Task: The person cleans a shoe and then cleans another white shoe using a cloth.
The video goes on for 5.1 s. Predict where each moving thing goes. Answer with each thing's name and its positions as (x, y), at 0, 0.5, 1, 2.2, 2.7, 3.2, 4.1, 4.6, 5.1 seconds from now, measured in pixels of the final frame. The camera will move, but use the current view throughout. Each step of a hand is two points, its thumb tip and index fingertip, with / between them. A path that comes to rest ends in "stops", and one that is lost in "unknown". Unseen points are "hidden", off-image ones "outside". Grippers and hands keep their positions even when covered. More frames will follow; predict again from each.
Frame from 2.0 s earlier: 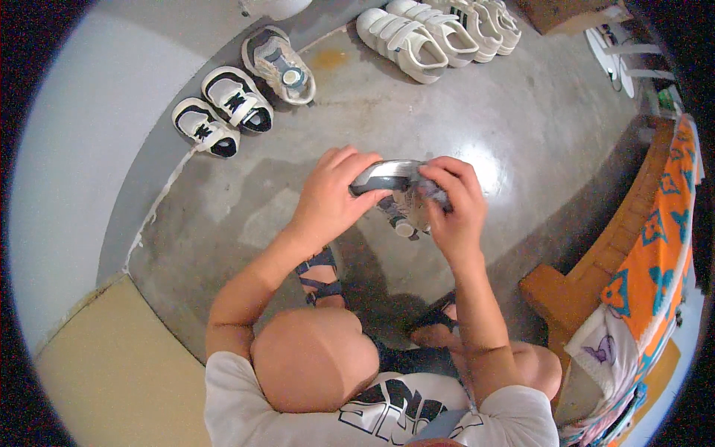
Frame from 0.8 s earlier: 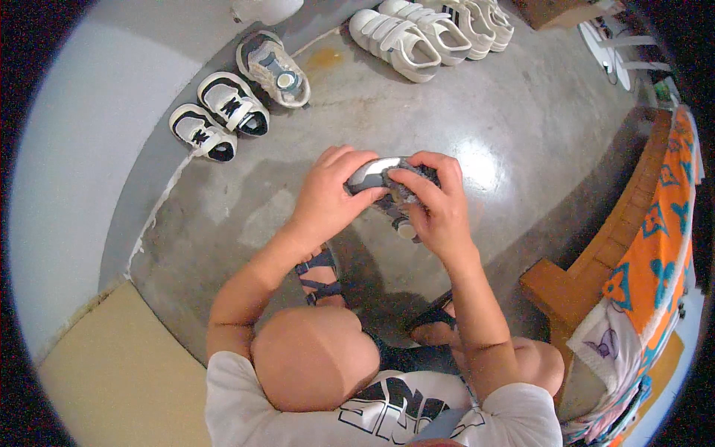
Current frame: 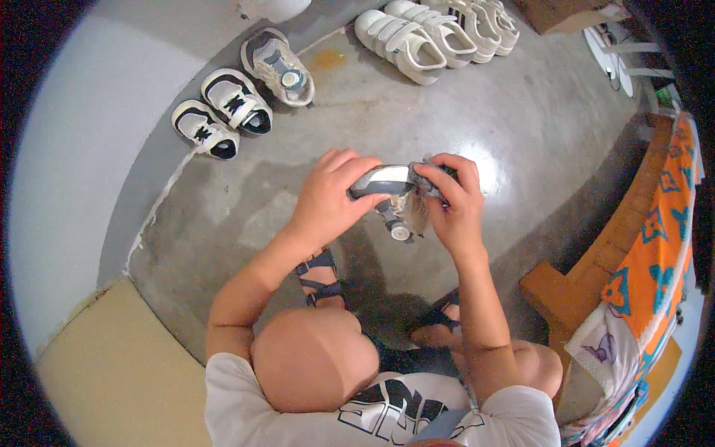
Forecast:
gray and beige sneaker with dial: (393, 197) (389, 189) (386, 193) (395, 191) (389, 190) (394, 188) (389, 185) (396, 179) (394, 180)
gray cloth: (430, 179) (433, 181) (412, 185) (434, 183) (416, 185) (421, 182) (421, 178) (441, 177) (430, 176)
right hand: (426, 196)/(416, 165) (429, 195)/(419, 164) (420, 199)/(409, 170) (420, 196)/(432, 165) (412, 191)/(412, 167) (418, 197)/(416, 172) (422, 192)/(419, 166) (436, 187)/(433, 162) (430, 187)/(425, 161)

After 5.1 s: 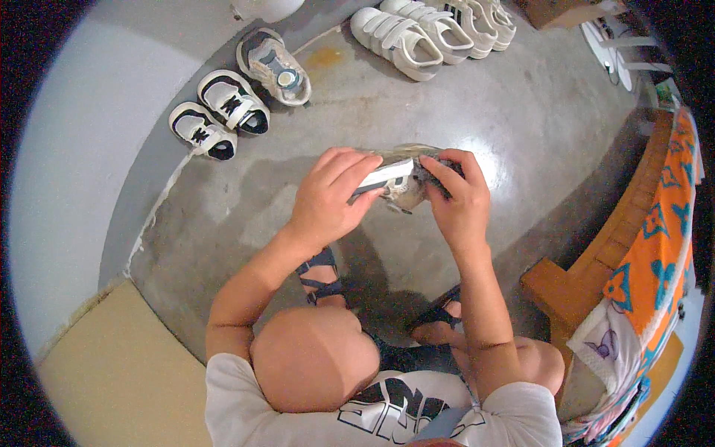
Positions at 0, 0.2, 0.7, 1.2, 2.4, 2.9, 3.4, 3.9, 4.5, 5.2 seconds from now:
gray and beige sneaker with dial: (397, 178) (395, 175) (394, 178) (395, 173) (386, 183) (388, 182) (384, 181) (387, 181) (382, 187) (391, 184)
gray cloth: (433, 173) (439, 176) (433, 176) (451, 173) (435, 178) (435, 175) (442, 176) (452, 183) (427, 188) (440, 191)
left hand: (376, 192)/(377, 158) (372, 188)/(375, 155) (373, 189)/(376, 156) (370, 183)/(368, 151) (363, 187)/(362, 158) (362, 189)/(363, 161) (358, 186)/(358, 158) (357, 183)/(351, 150) (355, 191)/(364, 166) (391, 186)/(398, 167)
right hand: (433, 184)/(428, 158) (435, 187)/(433, 160) (431, 188)/(424, 161) (444, 185)/(441, 158) (436, 188)/(433, 162) (433, 185)/(430, 160) (436, 186)/(433, 161) (452, 169)/(452, 162) (420, 185)/(427, 172) (433, 196)/(433, 179)

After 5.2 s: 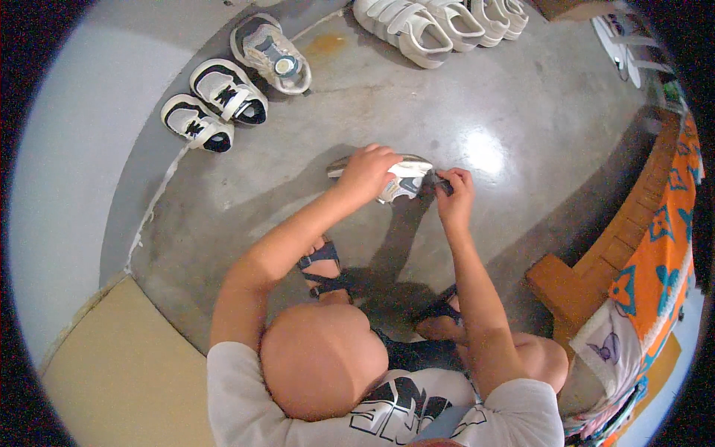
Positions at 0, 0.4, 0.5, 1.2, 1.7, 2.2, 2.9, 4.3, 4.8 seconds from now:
gray and beige sneaker with dial: (391, 177) (389, 177) (395, 176) (392, 180) (379, 173) (383, 174) (379, 164) stops
gray cloth: (442, 183) (437, 179) (433, 185) (431, 168) (434, 164) (430, 161) (429, 158) (403, 165) (410, 165)
left hand: (391, 178)/(399, 159) (388, 179)/(395, 158) (391, 187)/(399, 160) (392, 199)/(389, 149) (379, 188)/(374, 141) (378, 190)/(373, 141) (369, 177)/(358, 130) (382, 185)/(375, 125) (387, 189)/(374, 133)
right hand: (435, 189)/(435, 170) (429, 175)/(437, 165) (428, 174)/(436, 168) (425, 176)/(421, 154) (430, 174)/(426, 150) (423, 172)/(420, 147) (421, 163)/(423, 140) (397, 176)/(398, 153) (406, 177)/(402, 156)

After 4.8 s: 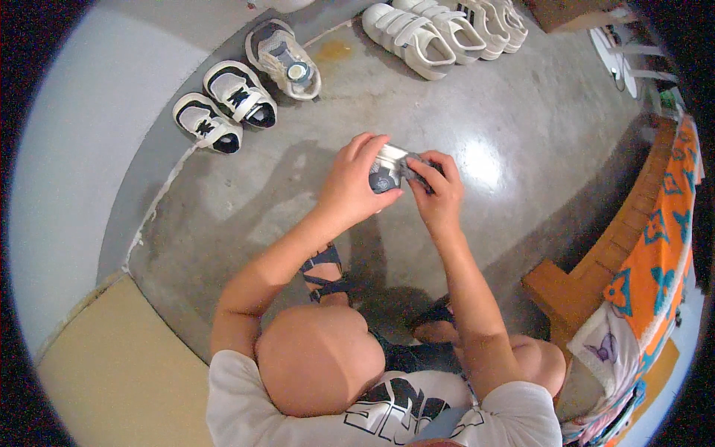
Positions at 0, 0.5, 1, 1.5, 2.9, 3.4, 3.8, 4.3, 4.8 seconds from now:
gray and beige sneaker with dial: (385, 169) (384, 170) (383, 164) (382, 162) (368, 166) (375, 167) (367, 160) (366, 163) (371, 100)
gray cloth: (416, 170) (423, 181) (409, 171) (420, 173) (409, 174) (411, 166) (410, 202) (384, 218) (389, 168)
left hand: (394, 192)/(384, 138) (392, 191)/(379, 136) (391, 189)/(379, 132) (389, 187)/(376, 130) (379, 184)/(364, 128) (379, 178)/(356, 132) (345, 152)/(323, 142) (334, 169)/(327, 157) (365, 151)/(347, 130)
right hand: (411, 181)/(409, 160) (418, 184)/(419, 166) (406, 182)/(407, 161) (412, 179)/(413, 160) (402, 180)/(404, 160) (405, 173)/(408, 154) (401, 193)/(406, 187) (372, 202)/(375, 197) (383, 145)/(394, 137)

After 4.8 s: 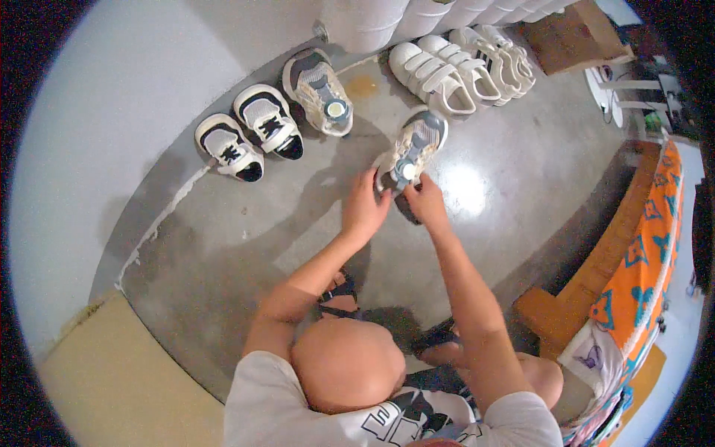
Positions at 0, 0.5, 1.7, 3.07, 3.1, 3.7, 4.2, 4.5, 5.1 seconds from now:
gray and beige sneaker with dial: (411, 151) (382, 90) (380, 76) stops
gray cloth: (407, 207) (407, 126) (440, 146) (441, 188) (440, 186) (433, 177) (442, 185) (443, 177) (444, 175)
white velcro sneaker: (431, 80) (431, 80) (438, 85) (487, 193) stops
left hand: (388, 191)/(372, 169) (401, 160)/(380, 126) (416, 160)/(393, 128) (437, 187)/(432, 163) (436, 186)/(431, 163) (435, 172)/(423, 146) (426, 178)/(424, 157) (416, 179)/(424, 155) (422, 186)/(429, 170)
right hand: (403, 185)/(411, 177) (409, 115)/(409, 103) (438, 138)/(442, 126) (448, 194)/(446, 168) (446, 193)/(444, 169) (451, 184)/(453, 169) (465, 188)/(468, 184) (462, 193)/(468, 179) (450, 195)/(456, 182)

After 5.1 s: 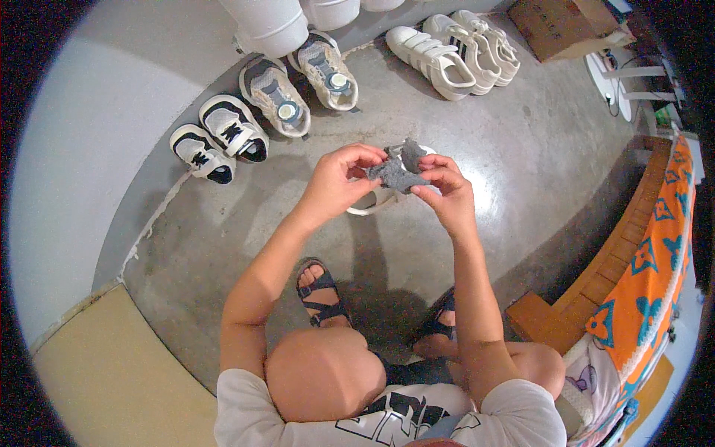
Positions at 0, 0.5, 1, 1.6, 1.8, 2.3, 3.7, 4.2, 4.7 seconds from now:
gray cloth: (400, 170) (390, 182) (395, 170) (415, 166) (400, 166) (383, 174) (417, 177) (391, 189) (411, 178)
white velcro sneaker: (389, 184) (389, 184) (389, 184) (389, 184) (389, 184) (389, 184) (389, 184) (389, 184) (393, 160)
left hand: (374, 182)/(379, 165) (377, 185)/(386, 173) (373, 176)/(374, 163) (368, 158)/(363, 151) (379, 155)/(374, 147) (380, 178)/(391, 166) (396, 189)/(400, 159) (386, 179)/(378, 167) (384, 208)/(370, 161)
right hand: (410, 191)/(417, 177) (411, 195)/(418, 165) (432, 166)/(427, 162) (461, 155)/(463, 153) (421, 173)/(425, 167) (403, 187)/(416, 152) (430, 179)/(433, 158) (395, 218)/(395, 202) (410, 193)/(410, 167)

